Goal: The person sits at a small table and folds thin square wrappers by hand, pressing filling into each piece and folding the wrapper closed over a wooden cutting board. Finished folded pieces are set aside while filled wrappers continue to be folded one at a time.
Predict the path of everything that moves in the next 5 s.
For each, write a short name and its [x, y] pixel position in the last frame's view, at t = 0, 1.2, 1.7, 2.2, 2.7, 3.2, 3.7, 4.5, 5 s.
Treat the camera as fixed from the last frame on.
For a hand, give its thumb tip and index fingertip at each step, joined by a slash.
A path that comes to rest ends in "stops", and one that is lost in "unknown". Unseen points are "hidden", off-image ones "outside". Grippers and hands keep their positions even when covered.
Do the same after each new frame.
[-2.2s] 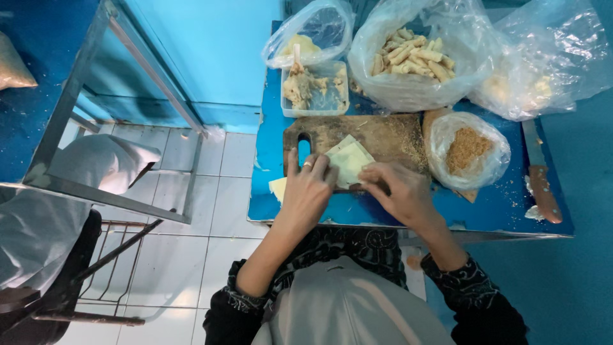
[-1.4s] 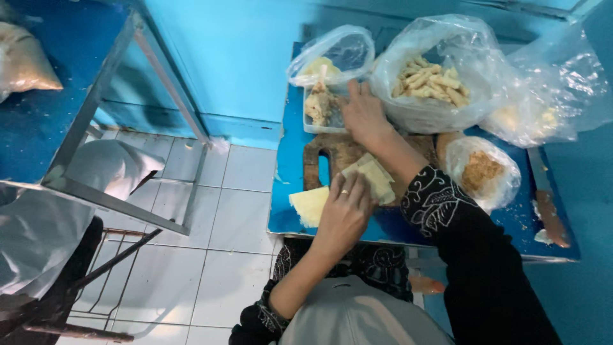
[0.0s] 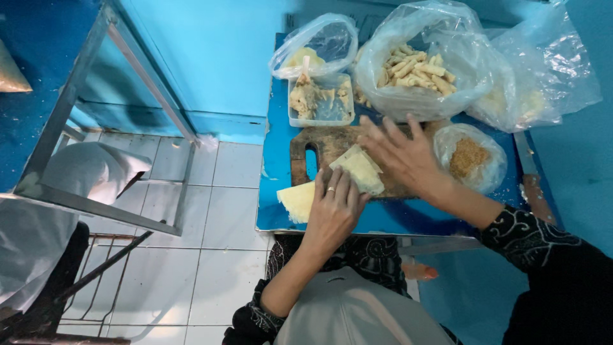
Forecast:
left hand: [367, 196]/[349, 180] [341, 195]/[338, 186] [345, 191]/[339, 187] [346, 191]/[342, 192] [356, 192]/[351, 187] [356, 189]/[356, 176] [351, 198]/[354, 189] [356, 187]/[350, 184] [353, 191]/[351, 189]
right hand: [383, 157]/[361, 134] [456, 176]/[458, 156] [458, 164]/[483, 147] [360, 194]/[361, 181] [382, 191]/[391, 168] [377, 189]/[386, 169] [368, 188]/[372, 179] [367, 184]/[373, 179] [370, 191]/[368, 180]

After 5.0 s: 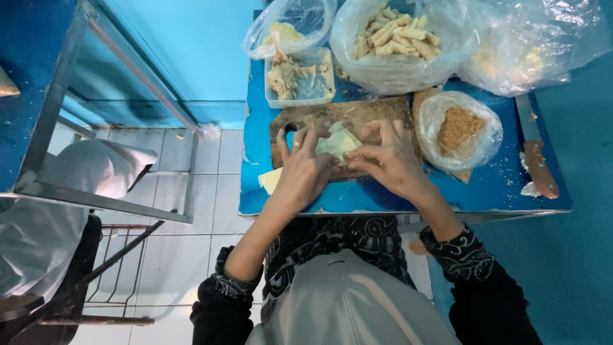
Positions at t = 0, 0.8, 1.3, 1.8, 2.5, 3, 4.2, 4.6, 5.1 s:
thin pale square wrapper: [337, 145] [336, 141] [336, 144] [335, 142] [337, 145] [335, 142] [335, 141] [342, 144] [411, 68]
left hand: [334, 168]/[331, 166] [330, 166]/[328, 150] [326, 172]/[323, 167] [334, 163]/[331, 159] [329, 165]/[325, 161] [333, 160]/[331, 155] [319, 155]/[313, 135] [316, 159]/[305, 152] [322, 157]/[313, 150]
right hand: [352, 167]/[350, 156] [345, 158]/[352, 152] [346, 157]/[352, 153] [347, 162]/[351, 153] [347, 164]/[348, 157] [346, 159]/[351, 153] [344, 145]/[349, 139] [342, 138]/[348, 126] [410, 77]/[422, 65]

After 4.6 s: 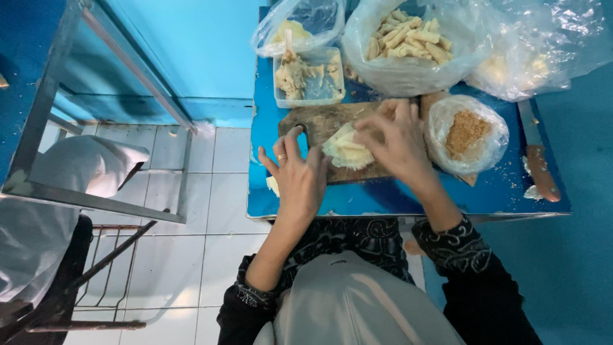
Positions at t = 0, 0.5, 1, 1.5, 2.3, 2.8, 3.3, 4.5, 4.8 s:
thin pale square wrapper: [352, 145] [427, 70] hidden hidden hidden hidden hidden hidden hidden
left hand: [328, 160]/[317, 153] [333, 158]/[324, 151] [333, 155]/[325, 144] [333, 156]/[328, 148] [333, 154]/[326, 148] [343, 151]/[344, 143] [342, 158]/[340, 151] [334, 154]/[335, 148] [343, 147]/[340, 140]
right hand: [355, 139]/[361, 128] [427, 80]/[439, 68] [465, 135]/[471, 125] [455, 143]/[462, 139] [358, 156]/[360, 139] [367, 155]/[373, 150] [361, 157]/[362, 144] [354, 152]/[362, 140] [356, 151]/[363, 145]

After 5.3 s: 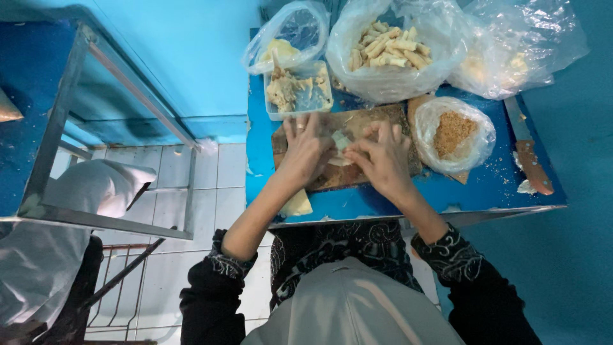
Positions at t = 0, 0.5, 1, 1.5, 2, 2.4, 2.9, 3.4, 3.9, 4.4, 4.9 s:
thin pale square wrapper: [341, 143] [345, 144] [343, 137] [368, 93] hidden hidden hidden hidden hidden hidden hidden
thin pale square wrapper: [339, 161] [339, 161] [339, 161] [339, 161] [364, 153] [393, 149] [349, 160] [344, 154] [334, 149] [342, 156] [344, 154]
left hand: [331, 156]/[330, 148] [336, 150]/[333, 144] [315, 129]/[310, 120] [318, 150]/[319, 139] [351, 128]/[353, 114] [365, 138]/[364, 119] [323, 162]/[323, 146] [321, 169]/[329, 150] [315, 161]/[323, 142] [328, 158]/[329, 147] [329, 164]/[335, 147]
right hand: [346, 156]/[351, 148] [346, 155]/[350, 143] [349, 129]/[357, 119] [375, 100]/[382, 91] [457, 121]/[462, 113] [440, 152]/[442, 144] [388, 145]/[396, 140] [372, 150]/[380, 145] [340, 168]/[333, 157] [356, 167]/[357, 152] [359, 162]/[357, 145]

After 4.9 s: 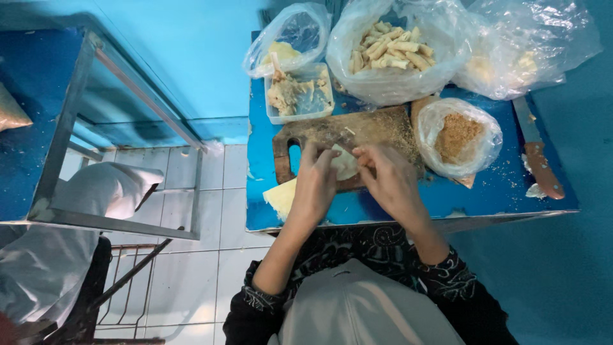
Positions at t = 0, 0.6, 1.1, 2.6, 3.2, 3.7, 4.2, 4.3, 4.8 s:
thin pale square wrapper: [344, 162] [336, 161] [340, 162] [337, 158] [336, 156] [338, 162] [338, 155] [338, 152] [329, 157]
left hand: [331, 170]/[337, 152] [325, 173]/[326, 160] [325, 174]/[325, 160] [325, 170]/[329, 152] [321, 164]/[324, 151] [325, 165]/[325, 150] [319, 151]/[319, 138] [318, 147]/[318, 133] [298, 188]/[290, 168]
right hand: [362, 167]/[359, 150] [351, 167]/[350, 154] [355, 161]/[347, 150] [346, 170]/[352, 162] [345, 167]/[348, 157] [344, 164]/[349, 157] [344, 142]/[350, 129] [343, 139]/[350, 127] [336, 164]/[338, 153]

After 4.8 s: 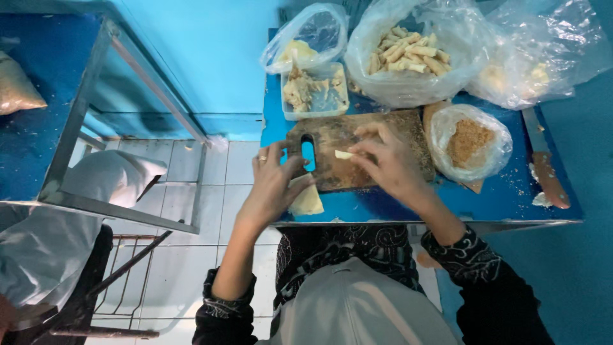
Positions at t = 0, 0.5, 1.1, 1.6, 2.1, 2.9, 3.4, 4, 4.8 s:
stack of pale yellow wrappers: [306, 197] [306, 197] [313, 192] [375, 146] [370, 154] [365, 153] [387, 148] [387, 141] [356, 158]
left hand: [312, 182]/[305, 162] [340, 173]/[331, 150] [291, 193]/[299, 177] [289, 171]/[276, 151] [303, 169]/[298, 157] [342, 169]/[341, 156] [357, 172]/[342, 144] [357, 178]/[351, 144] [350, 180]/[348, 163]
right hand: [351, 161]/[354, 150] [365, 152]/[363, 140] [342, 191]/[344, 150] [370, 157]/[379, 115] [370, 158]/[375, 117] [362, 184]/[374, 147] [384, 165]/[397, 138] [381, 173]/[393, 147] [366, 171]/[368, 158]

